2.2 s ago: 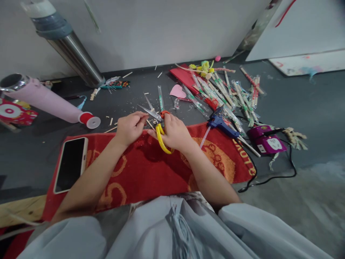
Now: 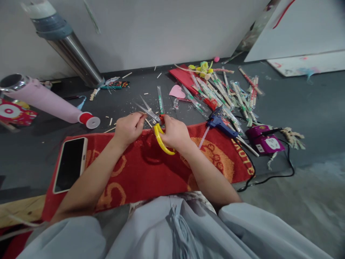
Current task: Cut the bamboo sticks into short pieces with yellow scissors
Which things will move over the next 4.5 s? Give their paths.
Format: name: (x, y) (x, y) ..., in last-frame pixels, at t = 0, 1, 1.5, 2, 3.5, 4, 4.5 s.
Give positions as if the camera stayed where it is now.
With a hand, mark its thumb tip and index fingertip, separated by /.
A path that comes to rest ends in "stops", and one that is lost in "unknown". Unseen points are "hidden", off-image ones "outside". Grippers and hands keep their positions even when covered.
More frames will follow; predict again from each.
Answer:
left hand: (144, 117)/(144, 117) (145, 115)/(145, 124) (144, 115)/(145, 118) (143, 112)/(148, 124) stops
right hand: (154, 128)/(162, 124) (145, 131)/(161, 121) (145, 131)/(161, 122) (145, 131)/(161, 120) (146, 130)/(162, 122) (150, 127)/(162, 123) (148, 127)/(162, 118)

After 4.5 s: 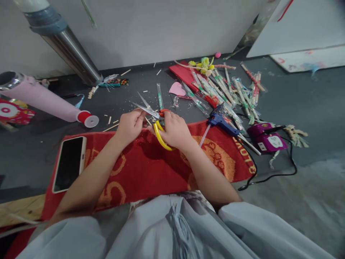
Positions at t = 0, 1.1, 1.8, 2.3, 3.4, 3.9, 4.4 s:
left hand: (145, 113)/(145, 122) (147, 114)/(145, 123) (145, 115)/(145, 121) (144, 115)/(147, 115) (146, 115)/(143, 126) (145, 116)/(144, 122) (145, 114)/(146, 124)
right hand: (147, 125)/(161, 117) (147, 128)/(161, 120) (148, 124)/(162, 122) (148, 125)/(161, 123) (147, 127)/(162, 118) stops

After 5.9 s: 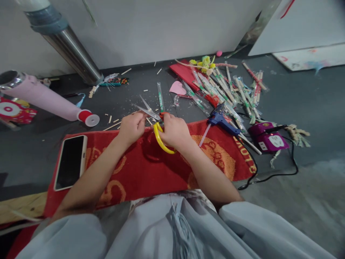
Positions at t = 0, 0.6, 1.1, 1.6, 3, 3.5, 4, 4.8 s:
short bamboo stick piece: (148, 111) (148, 111) (145, 119) (145, 116) (149, 110) (149, 110) (149, 115) (147, 115)
right hand: (154, 125)/(163, 121) (150, 124)/(162, 119) (147, 129)/(162, 120) (153, 126)/(161, 122) (156, 124)/(164, 121) (154, 125)/(163, 121) (150, 126)/(164, 118) (157, 126)/(164, 121)

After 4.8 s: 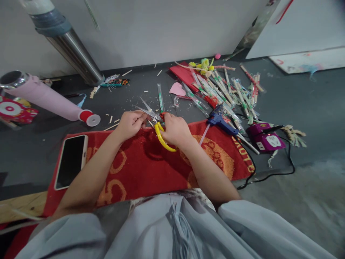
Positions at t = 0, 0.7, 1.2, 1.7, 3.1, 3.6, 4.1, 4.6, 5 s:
yellow-handled scissors: (158, 121) (160, 120) (159, 121) (159, 121) (159, 121) (155, 118) (148, 113) (149, 112) (157, 110)
short bamboo stick piece: (148, 115) (149, 116) (150, 114) (150, 113) (149, 112) (145, 109) (138, 105) (137, 102) (136, 105)
chopsticks in green-printed clear wrapper: (160, 98) (160, 98) (160, 98) (160, 98) (160, 98) (160, 98) (141, 93) (99, 103) (99, 103)
left hand: (148, 114)/(145, 127) (149, 116)/(150, 123) (147, 116)/(147, 124) (147, 117)/(145, 125) (147, 116)/(147, 122) (143, 113)/(143, 121) (138, 108)/(140, 116) (134, 107)/(140, 109) (136, 106)/(136, 114)
right hand: (157, 126)/(164, 121) (150, 126)/(163, 119) (152, 124)/(164, 120) (153, 125)/(162, 120) (151, 125)/(163, 121) (145, 122)/(160, 120) (136, 116)/(154, 121) (137, 116)/(157, 115) (147, 115)/(165, 113)

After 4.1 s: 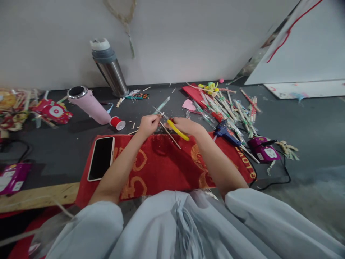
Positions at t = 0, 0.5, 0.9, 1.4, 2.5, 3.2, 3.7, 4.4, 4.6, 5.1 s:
yellow-handled scissors: (170, 122) (170, 121) (176, 120) (175, 123) (177, 124) (180, 123) (186, 119) stops
short bamboo stick piece: (161, 115) (159, 112) (159, 115) (160, 122) (161, 125) (160, 120) hidden hidden hidden hidden
chopsticks in green-printed clear wrapper: (162, 106) (128, 111) (128, 111) (128, 111) (128, 111) (128, 111) (128, 111) (128, 111) (128, 111) hidden
left hand: (161, 117)/(160, 124) (157, 116)/(160, 118) (159, 116)/(157, 122) (163, 120)/(158, 127) (166, 123)/(160, 127) (161, 120)/(162, 121) (156, 122)/(161, 118) (146, 118)/(149, 112) (146, 114)/(146, 112) (138, 114)/(138, 112)
right hand: (162, 124)/(172, 129) (162, 123)/(175, 124) (169, 123)/(181, 123) (170, 124)/(178, 122) (171, 125)/(178, 123) (176, 124)/(183, 122) (181, 120)/(189, 120) (182, 121)/(191, 121) stops

